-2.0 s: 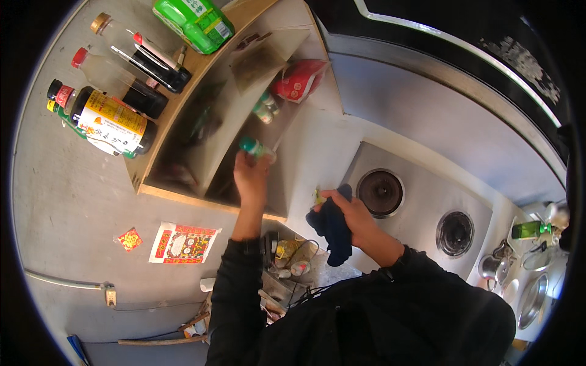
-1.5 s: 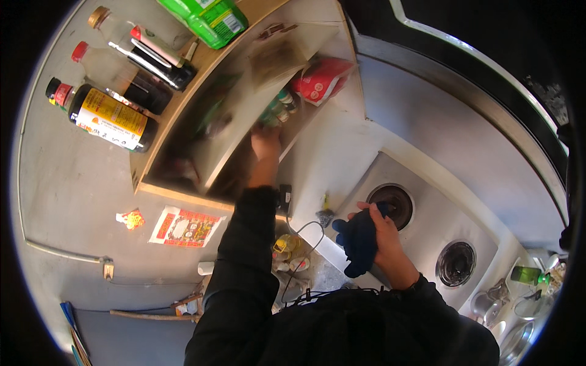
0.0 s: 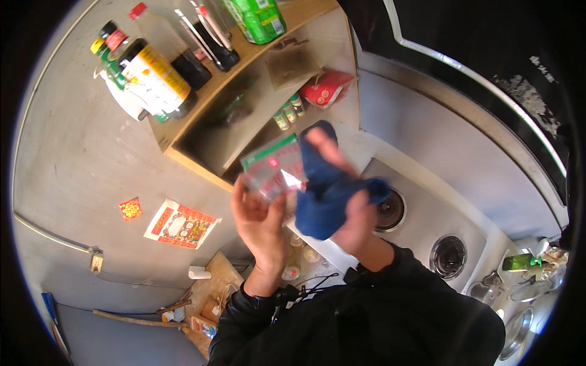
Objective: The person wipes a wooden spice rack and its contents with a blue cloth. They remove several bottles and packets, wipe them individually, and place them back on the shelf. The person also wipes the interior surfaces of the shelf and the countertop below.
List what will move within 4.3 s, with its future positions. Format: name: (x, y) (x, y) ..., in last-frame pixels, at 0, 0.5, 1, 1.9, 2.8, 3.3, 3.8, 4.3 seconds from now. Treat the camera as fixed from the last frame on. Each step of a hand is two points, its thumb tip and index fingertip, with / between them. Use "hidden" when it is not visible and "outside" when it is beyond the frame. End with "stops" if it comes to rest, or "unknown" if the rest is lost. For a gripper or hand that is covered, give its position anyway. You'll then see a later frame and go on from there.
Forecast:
blue cloth: (325, 190) (263, 248) (266, 291) (369, 227) (361, 220) (363, 217) (367, 221) (354, 216)
small zip bag with green strip: (274, 168) (251, 236) (238, 258) (274, 191) (228, 175) hidden hidden hidden
yellow-green seasoning pouch: (231, 108) (231, 108) (231, 108) (231, 108) (231, 108) (231, 108) (225, 106) (277, 151)
left hand: (278, 198)/(259, 181) (262, 259)/(270, 251) (236, 274)/(238, 256) (264, 207)/(271, 207) (230, 156)/(232, 154) (253, 140)/(244, 129) (216, 128)/(211, 117) (262, 200)/(265, 187)
right hand: (359, 193)/(320, 142) (248, 222)/(248, 196) (257, 266)/(255, 257) (376, 199)/(371, 209) (369, 192)/(363, 194) (384, 187)/(362, 185) (387, 189)/(365, 188) (378, 180)/(354, 179)

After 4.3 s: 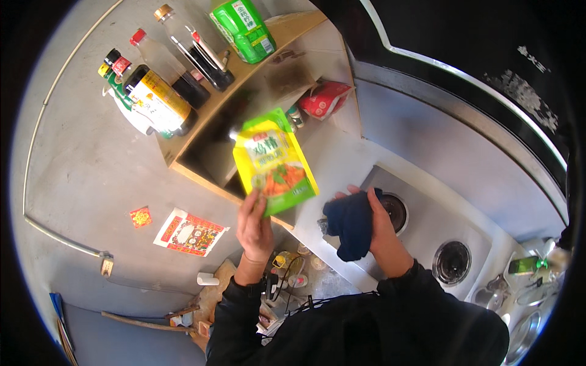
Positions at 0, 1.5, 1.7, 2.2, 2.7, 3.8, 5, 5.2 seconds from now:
blue cloth: (350, 223) (361, 252) (362, 246) (356, 240) (353, 236) (342, 227) (349, 226) (344, 231)
yellow-green seasoning pouch: (273, 163) (264, 165) (260, 162) (260, 150) stops
small clear bag of dark spice: (241, 128) (241, 128) (241, 128) (236, 127) (243, 136) (299, 215) (255, 171) (255, 171)
left hand: (261, 209)/(262, 197) (267, 173)/(271, 169) (249, 163)/(254, 164) (237, 134)/(232, 127) (220, 140)/(225, 140) (280, 204)/(282, 205) (268, 193)/(272, 190) (294, 130)/(283, 113)
right hand: (372, 188)/(350, 187) (378, 219)/(369, 219) (380, 213)/(369, 212) (371, 207)/(360, 205) (373, 203)/(361, 202) (341, 202)/(336, 194) (350, 205)/(343, 199) (346, 210)/(338, 204)

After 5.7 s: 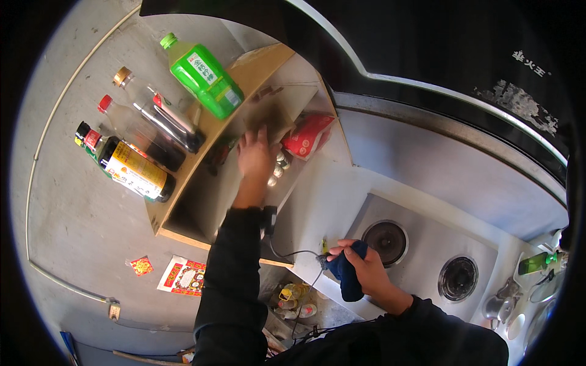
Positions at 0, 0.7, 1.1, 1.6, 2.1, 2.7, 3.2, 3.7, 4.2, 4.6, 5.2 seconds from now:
blue cloth: (347, 273) (368, 251) (317, 287) (292, 306) (393, 314) (392, 297) (352, 285) (351, 280) (368, 268) (352, 271) (352, 270)
large clear bag of tan spices: (268, 117) (299, 193) (302, 247) (241, 316) (302, 322) (364, 284) (372, 282) (370, 287) (356, 289) (362, 289) (371, 280)
left hand: (271, 142)/(265, 130) (250, 188)/(261, 192) (275, 269)/(289, 261) (211, 307)/(217, 296) (287, 310)/(293, 304) (335, 294)/(345, 282) (348, 292)/(349, 288) (351, 293)/(348, 296) (347, 292)/(345, 292) (345, 294)/(348, 292) (349, 285)/(352, 284)
right hand: (346, 250)/(338, 244) (391, 233)/(381, 214) (274, 302)/(271, 277) (280, 285)/(278, 284) (415, 294)/(402, 290) (391, 295)/(401, 276) (352, 298)/(349, 285) (357, 287)/(360, 280) (376, 275)/(379, 266) (360, 279)/(357, 270) (353, 284)/(353, 273)

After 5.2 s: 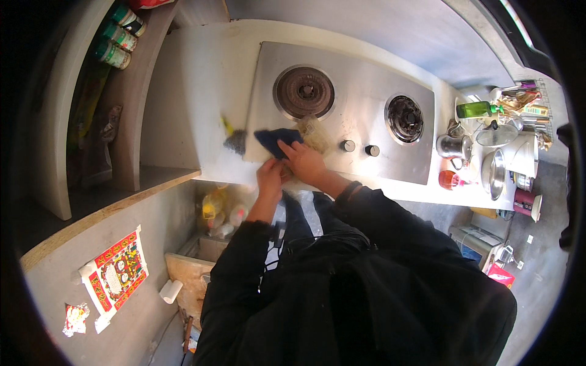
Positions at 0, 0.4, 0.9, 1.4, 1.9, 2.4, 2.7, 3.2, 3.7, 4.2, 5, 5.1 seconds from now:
blue cloth: (277, 141) (302, 164) (350, 144) (323, 144) (310, 139) (307, 134) (313, 133) (315, 123) (286, 118) (308, 153) (321, 63) (314, 82)
large clear bag of tan spices: (305, 145) (300, 150) (246, 166) (124, 126) (110, 138) (103, 141) stops
green packet with food picture: hidden hidden hidden hidden hidden hidden (50, 64) (65, 74) (160, 49) (243, 103) (199, 124) (198, 118)
left hand: (280, 162)/(282, 160) (278, 163)/(281, 160) (244, 173)/(246, 162) (125, 186)/(121, 183) (92, 141)/(91, 149) (120, 127)/(92, 125) (65, 67)/(54, 63) (91, 95)/(67, 78) (146, 116)/(137, 86) (210, 145)/(203, 129) (205, 156)/(196, 137) (207, 149)/(197, 126)
right hand: (288, 158)/(281, 143) (320, 181)/(309, 169) (360, 142)/(358, 128) (330, 131)/(320, 120) (313, 127)/(304, 117) (312, 120)/(301, 112) (316, 117)/(304, 112) (320, 105)/(307, 101) (302, 79)/(275, 85) (271, 114)/(253, 106) (346, 43)/(319, 31) (339, 91)/(320, 61)

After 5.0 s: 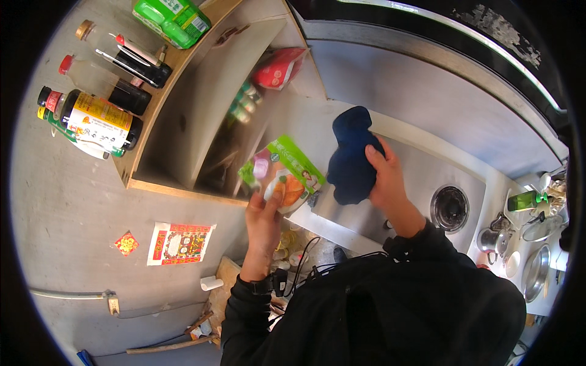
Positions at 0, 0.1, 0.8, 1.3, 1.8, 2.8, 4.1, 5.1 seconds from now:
blue cloth: (353, 157) (339, 169) (343, 173) (359, 177) (365, 190) (369, 204) (376, 203) (326, 224)
green packet with food picture: (282, 175) (282, 172) (290, 177) (268, 181) (229, 141) (232, 136) stops
white sachet with red bowl print: (226, 36) (226, 36) (226, 36) (226, 36) (226, 36) (226, 36) (233, 57) (285, 235)
red sachet with white border: (240, 30) (240, 30) (240, 30) (240, 30) (240, 30) hidden (239, 43) (277, 218)
left hand: (277, 193)/(277, 182) (279, 190)/(278, 176) (284, 199)/(283, 177) (265, 195)/(262, 183) (227, 144)/(224, 142) (228, 57)/(227, 51) (221, 50)/(224, 51) (264, 232)/(271, 232)
right hand: (366, 146)/(358, 134) (351, 177)/(348, 157) (334, 163)/(324, 158) (341, 148)/(340, 154) (350, 166)/(345, 168) (355, 193)/(345, 200) (364, 188)/(354, 195) (299, 235)/(297, 210)

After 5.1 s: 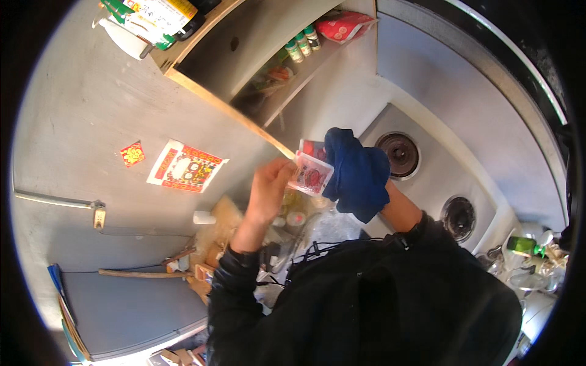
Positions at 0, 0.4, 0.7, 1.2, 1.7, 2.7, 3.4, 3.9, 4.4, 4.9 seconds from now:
blue cloth: (357, 175) (303, 204) (272, 232) (253, 249) (245, 257) (261, 256) (269, 261) (285, 243) (317, 227) (374, 194)
white sachet with red bowl print: (310, 175) (226, 211) (203, 249) (194, 259) (202, 257) (196, 268) (207, 267) (214, 273) (235, 241) (299, 127)
red sachet with white border: (313, 151) (254, 191) (223, 225) (207, 242) (195, 245) (210, 265) (218, 264) (227, 265) (241, 244) (303, 132)
left hand: (288, 166)/(295, 170) (234, 220)/(229, 212) (221, 252)/(213, 246) (211, 262)/(205, 253) (218, 262)/(212, 249) (210, 265)/(199, 249) (220, 260)/(212, 252) (212, 264)/(221, 255) (238, 239)/(238, 232) (287, 129)/(287, 131)
right hand: (325, 178)/(333, 152) (281, 171)/(275, 182) (248, 207)/(246, 213) (231, 231)/(235, 236) (230, 247)/(230, 243) (232, 252)/(235, 242) (245, 250)/(242, 248) (271, 248)/(256, 236) (297, 225)/(293, 217) (354, 193)/(350, 182)

